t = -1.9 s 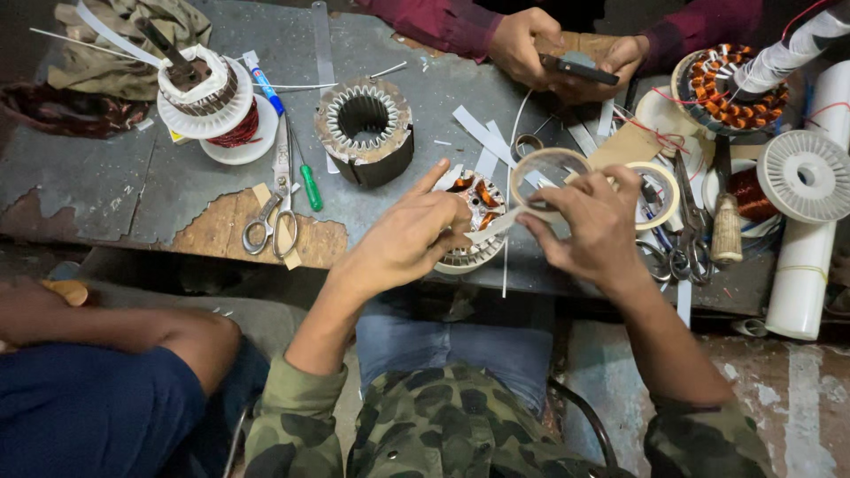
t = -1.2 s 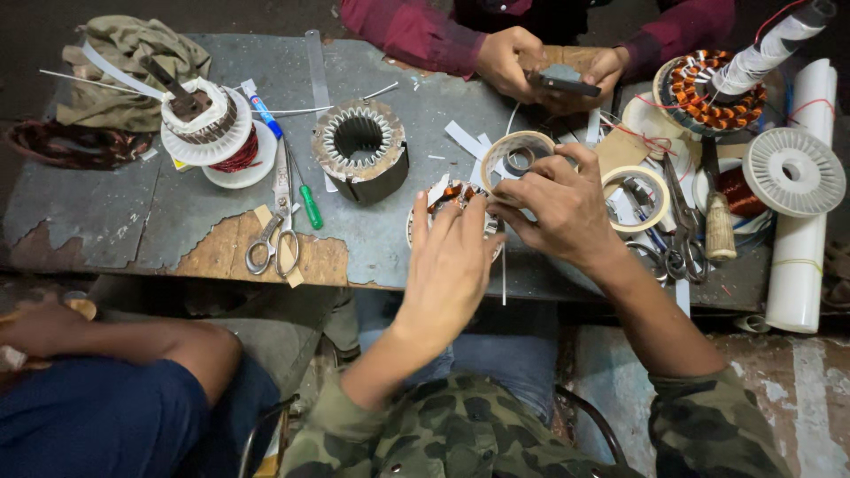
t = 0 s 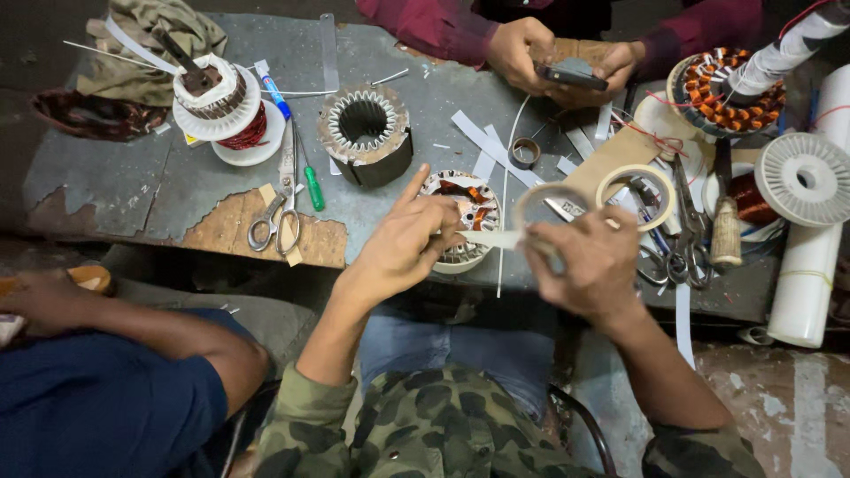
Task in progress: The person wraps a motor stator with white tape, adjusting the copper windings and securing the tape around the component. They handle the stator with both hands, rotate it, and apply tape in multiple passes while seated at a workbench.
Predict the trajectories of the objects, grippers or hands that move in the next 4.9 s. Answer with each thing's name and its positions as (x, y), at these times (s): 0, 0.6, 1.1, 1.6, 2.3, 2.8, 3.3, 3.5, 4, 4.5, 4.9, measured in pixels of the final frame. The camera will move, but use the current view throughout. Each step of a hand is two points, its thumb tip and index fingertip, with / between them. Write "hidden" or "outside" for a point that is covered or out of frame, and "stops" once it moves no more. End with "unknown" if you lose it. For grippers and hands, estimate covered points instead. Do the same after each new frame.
copper-wound motor stator with shaft: (460, 216) (431, 211) (424, 210) (454, 220) (445, 223) (431, 219) (410, 228) (409, 222) (444, 207) (453, 206) (414, 218)
roll of white masking tape: (555, 218) (515, 149) (517, 152) (537, 213) (542, 175) (527, 176) (510, 183) (514, 171) (536, 177) (667, 214) (684, 205)
left hand: (457, 240)/(450, 227) (435, 237)/(427, 220) (477, 217)/(453, 179) (454, 242)/(449, 213) (449, 247)/(445, 222) (480, 233)/(461, 197) (449, 227)/(443, 201) (447, 223)/(444, 202) (464, 214)/(467, 198) (483, 208)/(473, 191) (469, 216)/(455, 184)
right hand: (524, 242)/(537, 230) (473, 187)/(484, 163) (472, 188)/(488, 168) (498, 246)/(523, 228) (497, 216)/(494, 198) (479, 213)/(482, 193) (474, 214)/(454, 201) (478, 205)/(458, 201) (503, 208)/(491, 198) (640, 237)/(641, 212) (653, 230)/(674, 203)

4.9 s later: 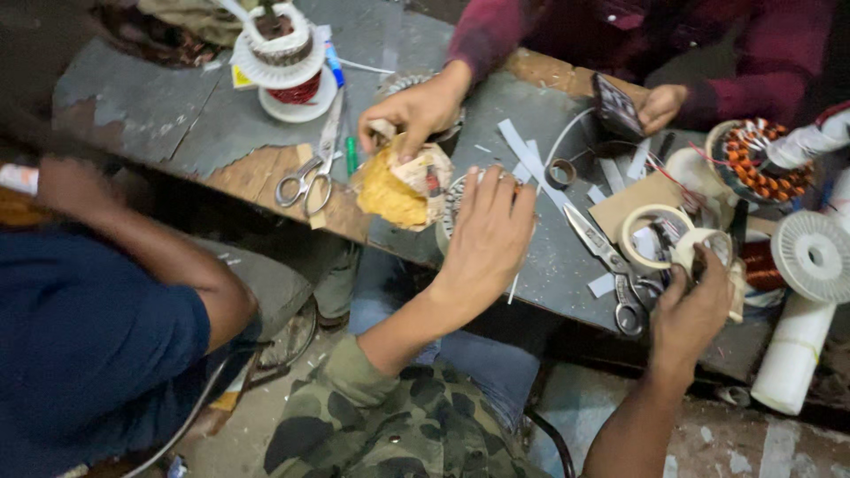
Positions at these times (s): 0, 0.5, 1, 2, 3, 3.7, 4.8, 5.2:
copper-wound motor stator with shaft: (481, 212) (498, 191) (506, 194) (492, 178) (501, 209) (495, 197) (510, 206) (506, 206)
left hand: (530, 221)/(528, 189) (498, 248)/(498, 234) (500, 252)/(477, 218) (480, 220)/(493, 193) (516, 266)/(478, 214) (495, 230)/(494, 208) (511, 248)/(494, 198) (532, 270)/(492, 216)
right hand: (676, 270)/(702, 250) (590, 252)/(596, 242) (556, 210)/(545, 181) (502, 217)/(508, 190) (547, 220)/(547, 191) (511, 228)/(512, 203) (568, 218)/(565, 192) (542, 236)/(546, 206)

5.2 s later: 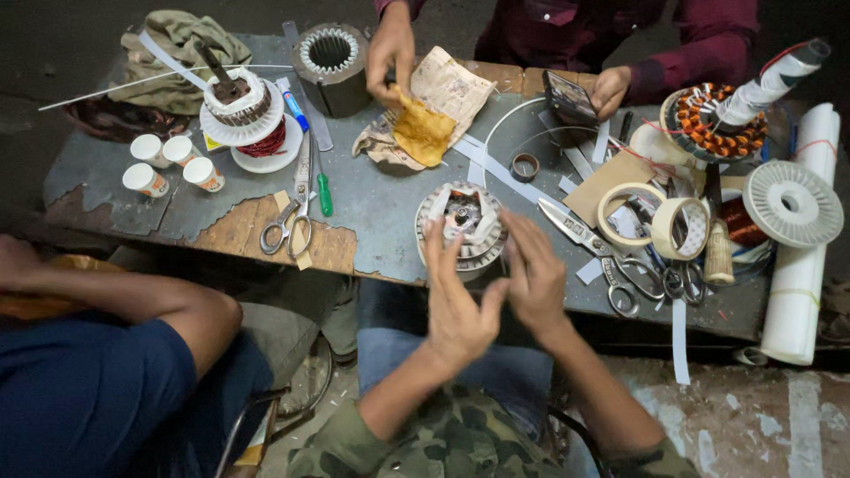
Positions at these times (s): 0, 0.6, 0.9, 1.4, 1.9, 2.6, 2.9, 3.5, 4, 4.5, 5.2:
copper-wound motor stator with shaft: (464, 220) (454, 209) (449, 201) (445, 213) (459, 215) (449, 203) (455, 213) (460, 216) (458, 208) (456, 216) (453, 217)
left hand: (502, 277)/(450, 233) (454, 239)/(450, 218) (447, 234)/(450, 215) (445, 246)/(423, 207) (458, 245)/(446, 211) (455, 231)/(454, 214) (457, 236)/(459, 219) (460, 241)/(442, 202) (461, 234)/(461, 213) (457, 243)/(460, 228) (443, 208)/(433, 184)
right hand: (509, 241)/(506, 212) (477, 241)/(470, 219) (465, 230)/(463, 209) (500, 217)/(495, 195) (490, 246)/(495, 228) (470, 227)/(469, 209) (474, 238)/(471, 218) (499, 250)/(501, 232) (480, 240)/(472, 214) (485, 241)/(469, 220) (467, 192)/(460, 172)

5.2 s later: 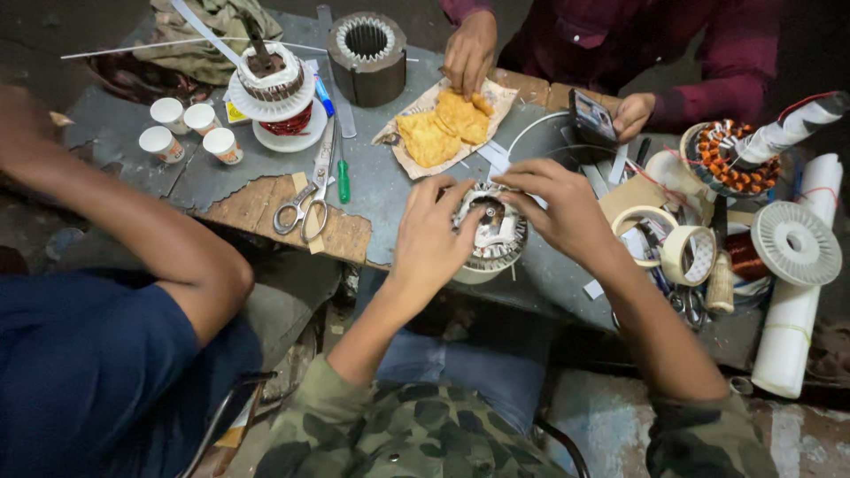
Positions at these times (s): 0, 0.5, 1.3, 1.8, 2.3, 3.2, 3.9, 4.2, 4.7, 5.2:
left hand: (478, 213)/(471, 188) (470, 196)/(470, 186) (471, 200)/(470, 192) (460, 234)/(471, 217) (456, 236)/(477, 219) (473, 209)/(469, 195) (464, 209)/(468, 177) (466, 222)/(470, 208) (456, 240)/(469, 226) (453, 240)/(468, 213)
right hand: (503, 200)/(498, 179) (483, 198)/(477, 183) (495, 202)/(499, 191) (517, 233)/(499, 213) (529, 227)/(500, 217) (511, 212)/(510, 192) (488, 206)/(479, 191) (489, 215)/(485, 196) (498, 250)/(487, 228) (490, 256)/(485, 237)

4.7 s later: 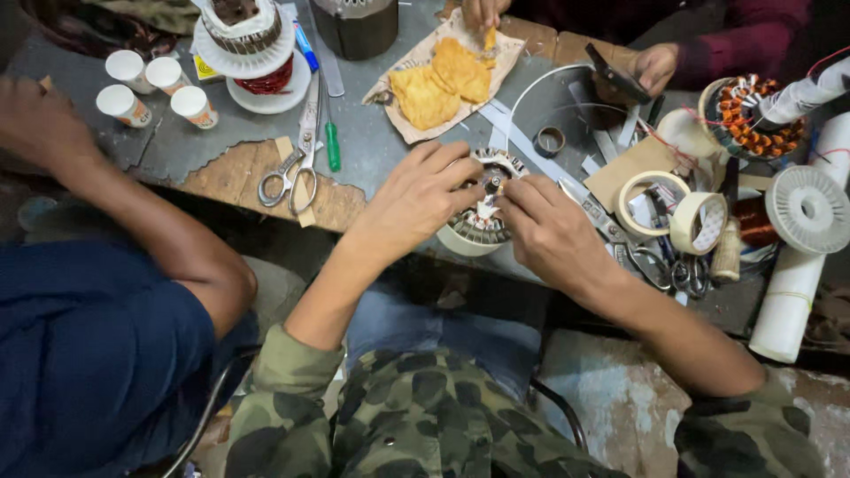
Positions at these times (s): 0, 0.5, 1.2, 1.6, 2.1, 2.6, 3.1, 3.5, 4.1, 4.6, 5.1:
copper-wound motor stator with shaft: (489, 194) (486, 193) (495, 187) (489, 182) (568, 138) (514, 191) (491, 203) (490, 202) (487, 196) stops
left hand: (463, 210)/(478, 193) (461, 209)/(478, 179) (446, 198)/(439, 144) (428, 199)/(413, 151) (466, 206)/(432, 133) (503, 174)/(512, 161) (506, 197)/(511, 168) (481, 243)/(483, 196) (472, 226)/(476, 210) (448, 157)/(452, 143) (482, 72)/(499, 41)
right hand: (509, 219)/(498, 195) (501, 226)/(496, 206) (488, 209)/(492, 141) (472, 240)/(478, 127) (604, 175)/(542, 99) (605, 207)/(527, 165) (596, 215)/(569, 203) (503, 252)/(511, 213) (489, 224)/(492, 209) (531, 212)/(537, 197) (515, 147)/(516, 137)

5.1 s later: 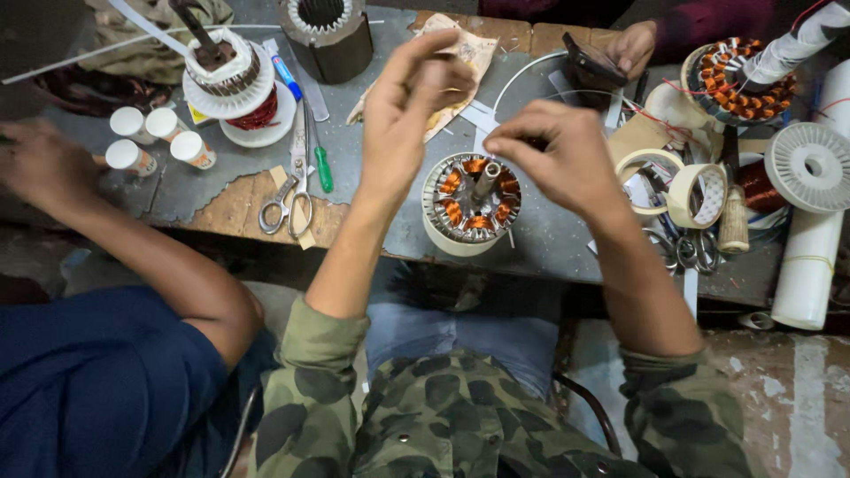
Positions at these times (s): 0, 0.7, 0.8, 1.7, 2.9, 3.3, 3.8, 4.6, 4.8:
copper-wound motor stator with shaft: (474, 195) (474, 195) (474, 195) (474, 195) (474, 193) (473, 197) (456, 194) (475, 193) (465, 200)
left hand: (443, 76)/(457, 44) (546, 100)/(556, 90) (535, 109)/(549, 80) (345, 184)/(339, 172) (421, 199)/(411, 172) (431, 193)/(437, 162) (410, 176)/(387, 131) (432, 185)/(438, 151) (415, 180)/(400, 138)
right hand: (491, 144)/(492, 134) (501, 152)/(500, 126) (502, 144)/(506, 123) (426, 171)/(424, 161) (447, 166)/(450, 159) (494, 174)/(497, 159) (428, 175)/(430, 172) (461, 228)/(450, 213) (430, 188)/(440, 182)

